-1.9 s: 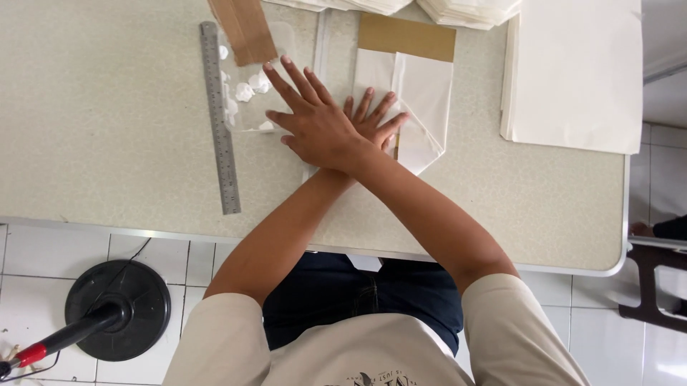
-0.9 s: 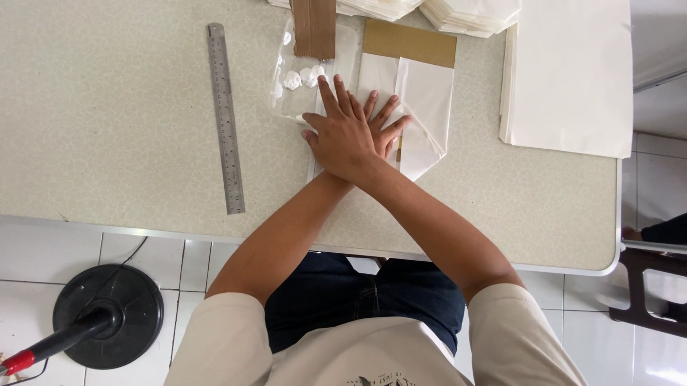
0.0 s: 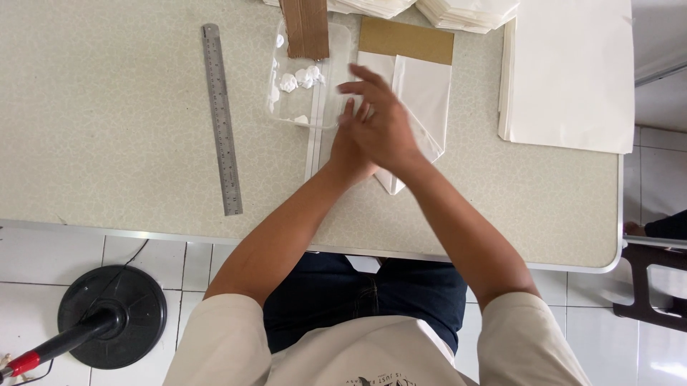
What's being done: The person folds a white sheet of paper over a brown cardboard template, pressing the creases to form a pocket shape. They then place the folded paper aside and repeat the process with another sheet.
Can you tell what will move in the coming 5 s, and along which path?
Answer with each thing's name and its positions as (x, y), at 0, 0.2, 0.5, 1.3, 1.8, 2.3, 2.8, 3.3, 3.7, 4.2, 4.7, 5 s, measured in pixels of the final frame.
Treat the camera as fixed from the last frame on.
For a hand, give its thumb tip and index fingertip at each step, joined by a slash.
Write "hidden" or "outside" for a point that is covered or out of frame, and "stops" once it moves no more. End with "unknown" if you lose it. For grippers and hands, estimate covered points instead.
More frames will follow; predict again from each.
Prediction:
left hand: (389, 138)/(393, 102) (392, 135)/(397, 98) (390, 137)/(393, 110) (384, 135)/(388, 108) (379, 138)/(384, 105) (375, 141)/(381, 102) (374, 139)/(383, 103) (376, 140)/(387, 110) (378, 140)/(383, 110) (380, 132)/(379, 114) (384, 129)/(374, 128) (385, 128)/(379, 125)
right hand: (345, 113)/(339, 91) (412, 116)/(414, 86) (384, 165)/(403, 121) (384, 166)/(411, 104) (373, 164)/(404, 109) (357, 187)/(392, 113) (359, 188)/(393, 112) (358, 186)/(391, 110) (411, 140)/(424, 93) (406, 141)/(422, 72) (404, 133)/(405, 70) (404, 133)/(407, 85)

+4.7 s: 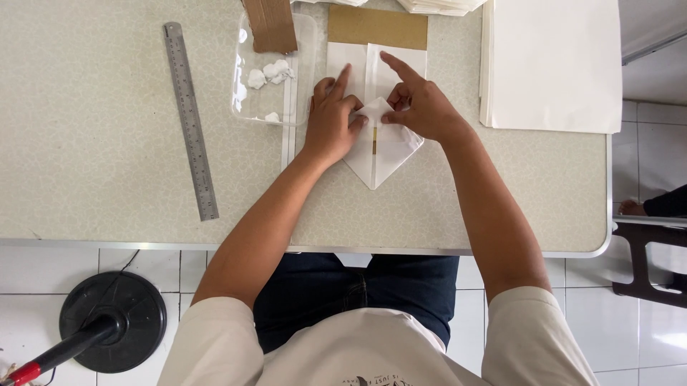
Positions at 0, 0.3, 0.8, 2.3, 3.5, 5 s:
left hand: (366, 119)/(356, 118) (367, 118)/(361, 115) (359, 127)/(361, 125) (370, 138)/(363, 134) (373, 148)/(366, 111) (367, 148)/(357, 131)
right hand: (384, 122)/(382, 57) (385, 122)/(385, 72) (394, 133)/(388, 99) (387, 137)/(389, 98) (380, 140)/(397, 86) (374, 144)/(395, 77)

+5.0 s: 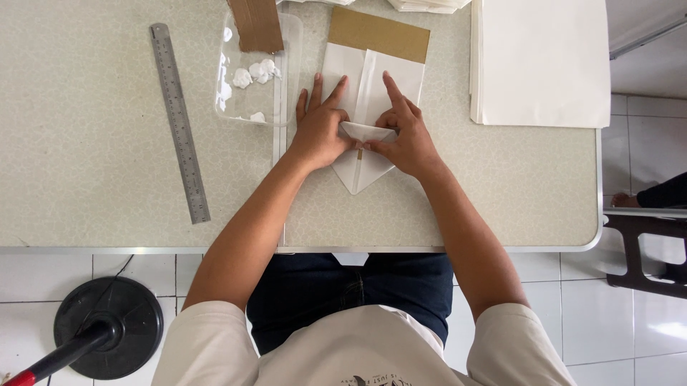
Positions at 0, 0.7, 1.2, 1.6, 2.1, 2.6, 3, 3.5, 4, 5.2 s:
left hand: (360, 147)/(349, 130) (356, 140)/(348, 125) (360, 128)/(347, 116) (361, 124)/(345, 116) (340, 114)/(339, 72) (347, 112)/(343, 74) (351, 111)/(347, 76) (362, 125)/(346, 114) stops
right hand: (366, 143)/(385, 76) (374, 144)/(389, 76) (348, 192)/(356, 142) (325, 212)/(351, 159) (253, 124)/(267, 129) (263, 120)/(265, 125) (273, 122)/(269, 95) (343, 194)/(364, 150) (336, 216)/(364, 175) (344, 220)/(377, 163)

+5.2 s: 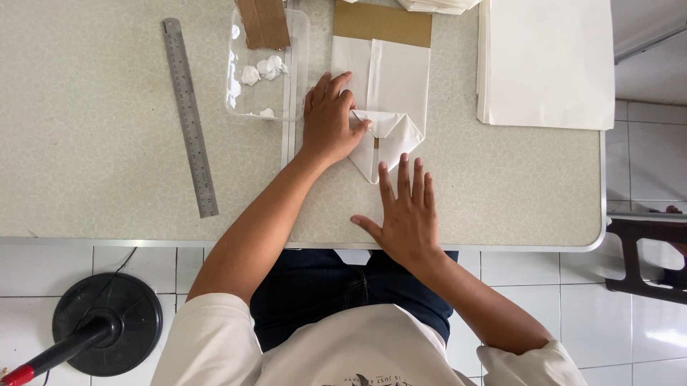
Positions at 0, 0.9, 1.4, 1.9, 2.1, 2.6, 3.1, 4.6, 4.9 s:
left hand: (367, 125)/(352, 113) (367, 125)/(354, 113) (367, 125)/(353, 114) (367, 125)/(353, 114) (367, 126)/(353, 115) (367, 126)/(353, 114) (368, 126)/(359, 120) (364, 128)/(367, 118) (354, 135)/(366, 127)
right hand: (349, 219)/(383, 163) (344, 219)/(377, 160) (345, 216)/(382, 159) (346, 213)/(379, 157) (346, 207)/(383, 150) (406, 163)/(412, 117) (404, 147)/(426, 93) (381, 164)/(382, 125) (409, 161)/(405, 126)

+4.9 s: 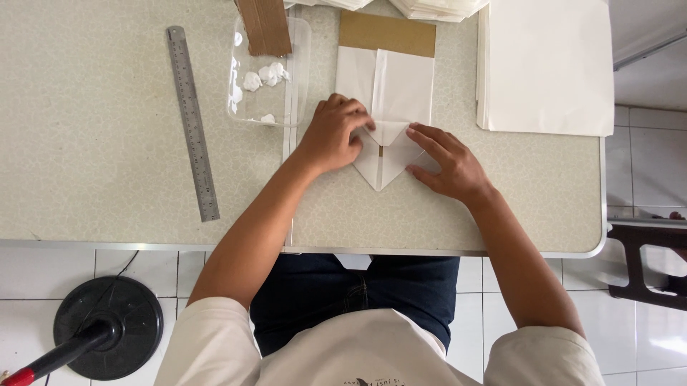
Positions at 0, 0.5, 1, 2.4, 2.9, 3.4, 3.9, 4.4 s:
left hand: (356, 140)/(368, 133) (345, 158)/(361, 118) (355, 112)/(362, 118) (380, 163)/(375, 141) (366, 137)/(378, 132) (366, 140)/(367, 132) (367, 138)/(366, 139) (370, 144)/(365, 144)
right hand: (410, 166)/(407, 132) (411, 166)/(412, 130) (410, 157)/(413, 151) (396, 145)/(414, 121) (399, 141)/(420, 122) (397, 142)/(420, 122) (401, 143)/(421, 131) (392, 145)/(406, 128)

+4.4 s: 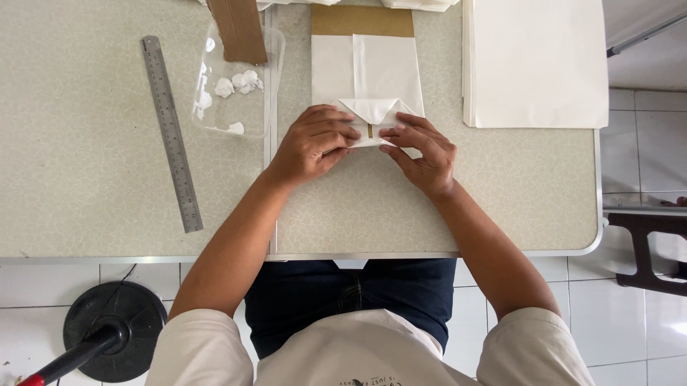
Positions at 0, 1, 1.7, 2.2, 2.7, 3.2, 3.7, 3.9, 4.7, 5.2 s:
left hand: (357, 144)/(351, 145) (354, 146)/(348, 147) (357, 144)/(350, 141) (356, 144)/(348, 138) (359, 138)/(343, 136) (347, 153)/(339, 135) (333, 168)/(337, 136) (331, 169)/(336, 131) (353, 136)/(337, 103) (350, 146)/(334, 104)
right hand: (380, 145)/(392, 127) (378, 139)/(379, 110) (374, 137)/(366, 109) (373, 135)/(376, 97) (370, 134)/(389, 84) (382, 150)/(388, 92) (392, 165)/(388, 101) (393, 167)/(391, 103) (366, 136)/(381, 81) (365, 143)/(385, 84)

